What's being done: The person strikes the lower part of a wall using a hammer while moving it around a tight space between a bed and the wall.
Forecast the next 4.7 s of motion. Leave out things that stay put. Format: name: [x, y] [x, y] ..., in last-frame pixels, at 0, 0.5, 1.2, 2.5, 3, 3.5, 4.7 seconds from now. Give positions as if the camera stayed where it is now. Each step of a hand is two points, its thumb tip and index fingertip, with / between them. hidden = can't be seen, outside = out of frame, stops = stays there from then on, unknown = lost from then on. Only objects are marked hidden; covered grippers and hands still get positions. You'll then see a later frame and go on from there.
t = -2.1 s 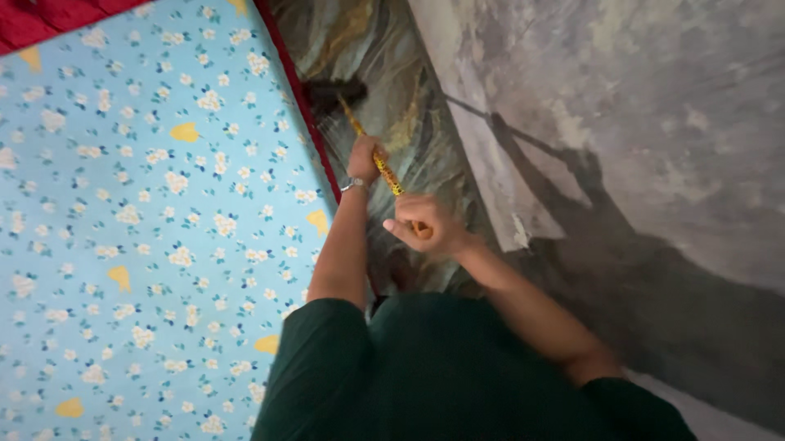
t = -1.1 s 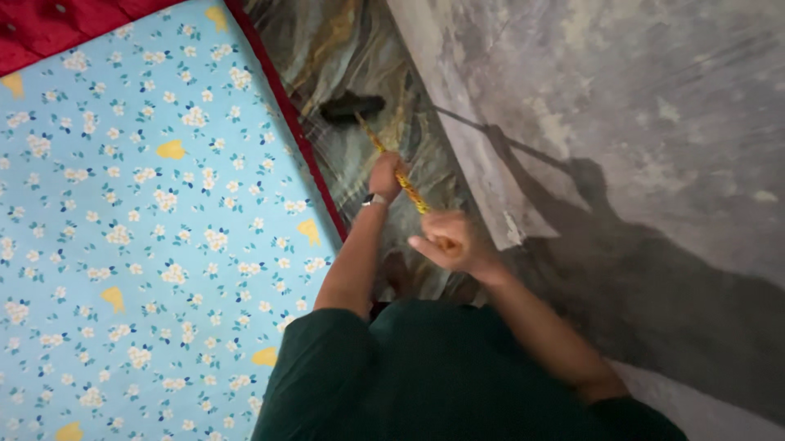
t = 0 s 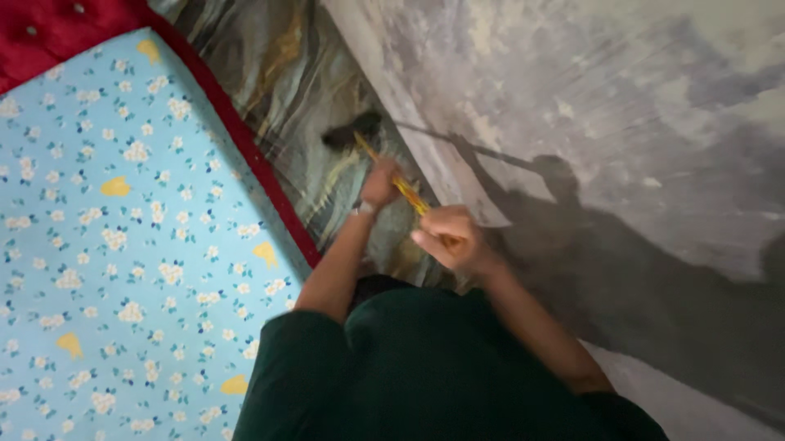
broom with yellow patterned handle: [399, 183] [424, 225] [431, 214] [417, 260] [360, 194] [405, 255] [403, 232]
left hand: [403, 182]/[401, 173] [437, 232]/[439, 222] [436, 225]/[438, 206] [437, 260]/[436, 248] [365, 185]/[362, 180] [424, 257]/[422, 245] [417, 230]/[421, 219]
right hand: [417, 238]/[446, 248] [415, 227]/[441, 239] [462, 244]/[486, 259] [400, 264]/[433, 275] [366, 265]/[393, 266] [366, 264]/[404, 277] [377, 239]/[407, 252]

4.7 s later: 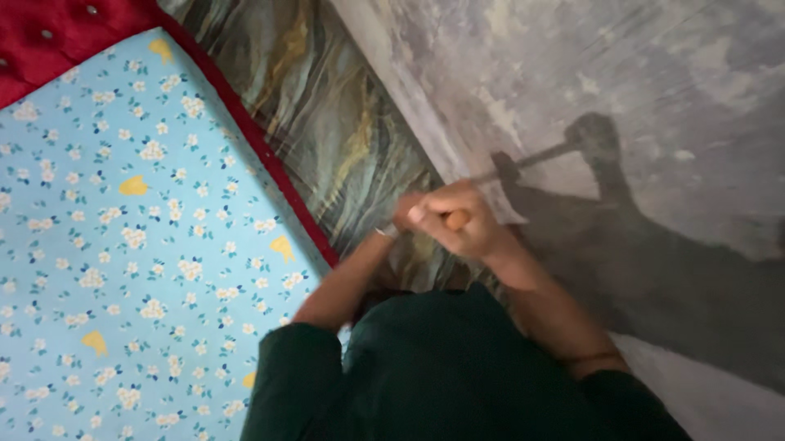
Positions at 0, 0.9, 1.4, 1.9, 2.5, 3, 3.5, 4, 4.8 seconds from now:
broom with yellow patterned handle: [429, 216] [444, 220] [369, 166] [363, 245] [299, 195] [333, 239] [325, 140] [340, 121] [307, 72]
left hand: [438, 217]/[441, 205] [444, 233]/[443, 222] [374, 169]/[372, 151] [389, 237]/[377, 232] [326, 179]/[318, 175] [359, 230]/[354, 223] [342, 139]/[334, 134] [369, 142]/[345, 129] [334, 80]/[330, 96]
right hand: [415, 215]/[444, 228] [440, 219]/[467, 232] [377, 235]/[407, 233] [318, 272]/[357, 266] [287, 280]/[317, 275] [302, 248]/[326, 251] [323, 188]/[349, 170] outside/[370, 35] [309, 22]/[338, 22]

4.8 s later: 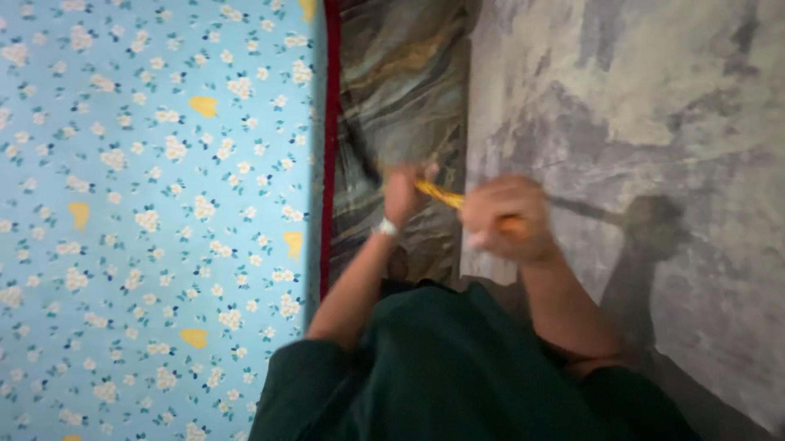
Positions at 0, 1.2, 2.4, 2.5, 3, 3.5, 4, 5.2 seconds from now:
broom with yellow patterned handle: [423, 186] [425, 226] [432, 191] [430, 167] [446, 151] [444, 157] [450, 170] [438, 193]
left hand: [436, 173]/[423, 181] [427, 234]/[422, 224] [429, 201]/[419, 198] [426, 174]/[421, 171] [448, 156]/[441, 151] [441, 165]/[440, 156] [447, 176]/[443, 166] [433, 210]/[425, 203]
right hand: [468, 239]/[490, 239] [493, 185]/[505, 214] [484, 149]/[496, 174] [481, 148]/[489, 167] [519, 170]/[526, 182] [484, 147]/[497, 167] [539, 170]/[540, 191] [519, 132]/[536, 170]

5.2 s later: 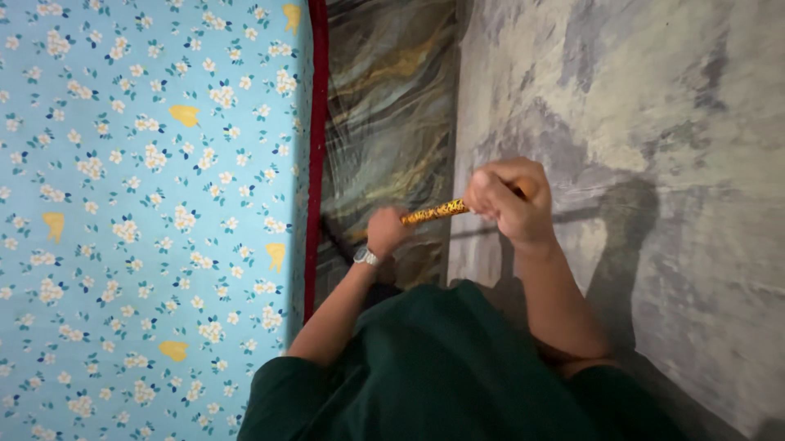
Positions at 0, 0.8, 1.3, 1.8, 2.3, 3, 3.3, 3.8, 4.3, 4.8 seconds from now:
broom with yellow patterned handle: [415, 217] [449, 179] [414, 186] [438, 193] [450, 293] [446, 209] [465, 293] [437, 197] [480, 289] [455, 292]
left hand: [415, 227]/[407, 220] [447, 180]/[446, 171] [417, 183]/[415, 176] [451, 186]/[443, 181] [442, 294]/[449, 286] [439, 199]/[443, 191] [445, 289]/[457, 281] [433, 189]/[438, 182] [463, 276]/[464, 267] [443, 285]/[454, 274]
right hand: [483, 174]/[501, 212] [508, 227]/[514, 240] [408, 235]/[442, 239] [457, 314]/[485, 310] [476, 356]/[501, 366] [432, 309]/[460, 322] [525, 371]/[531, 369] [426, 262]/[451, 283] [550, 379]/[527, 381] [517, 355]/[506, 381]

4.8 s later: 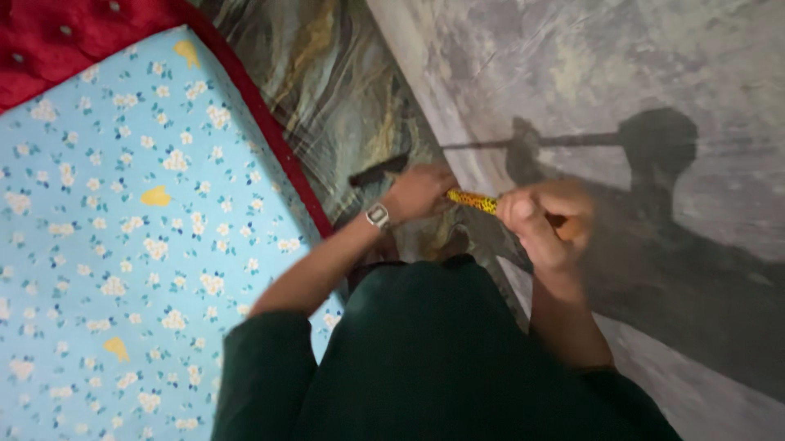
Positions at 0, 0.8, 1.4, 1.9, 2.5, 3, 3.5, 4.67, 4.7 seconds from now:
broom with yellow patterned handle: [456, 196] [363, 155] [369, 222] [326, 148] [330, 32] outside outside outside outside
left hand: [451, 202]/[454, 187] [370, 146]/[364, 133] [388, 209]/[385, 202] [350, 131]/[340, 132] [359, 62]/[349, 69] [316, 34]/[311, 35] outside outside outside
right hand: [521, 201]/[531, 234] [378, 228]/[408, 228] [325, 252]/[367, 248] [312, 237]/[343, 222] outside outside outside outside outside

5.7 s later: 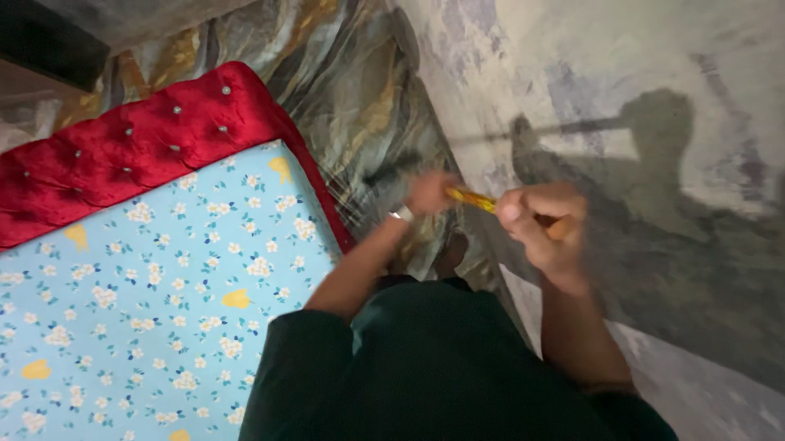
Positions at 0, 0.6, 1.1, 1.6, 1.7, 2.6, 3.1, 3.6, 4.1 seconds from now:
broom with yellow patterned handle: [457, 194] [427, 161] [506, 202] [443, 139] [447, 131] [427, 144] [462, 201] [367, 151] [384, 208]
left hand: [457, 203]/[457, 189] [421, 159]/[419, 154] [494, 212]/[496, 200] [435, 139]/[431, 136] [439, 131]/[434, 127] [423, 142]/[419, 140] [468, 209]/[474, 188] [373, 144]/[373, 139] [404, 210]/[403, 201]
right hand: [508, 206]/[513, 234] [444, 210]/[469, 219] [561, 194]/[578, 219] [468, 183]/[492, 193] [481, 181]/[502, 197] [448, 187]/[474, 198] [454, 184]/[487, 204] [368, 215]/[401, 220] [344, 190]/[377, 211]

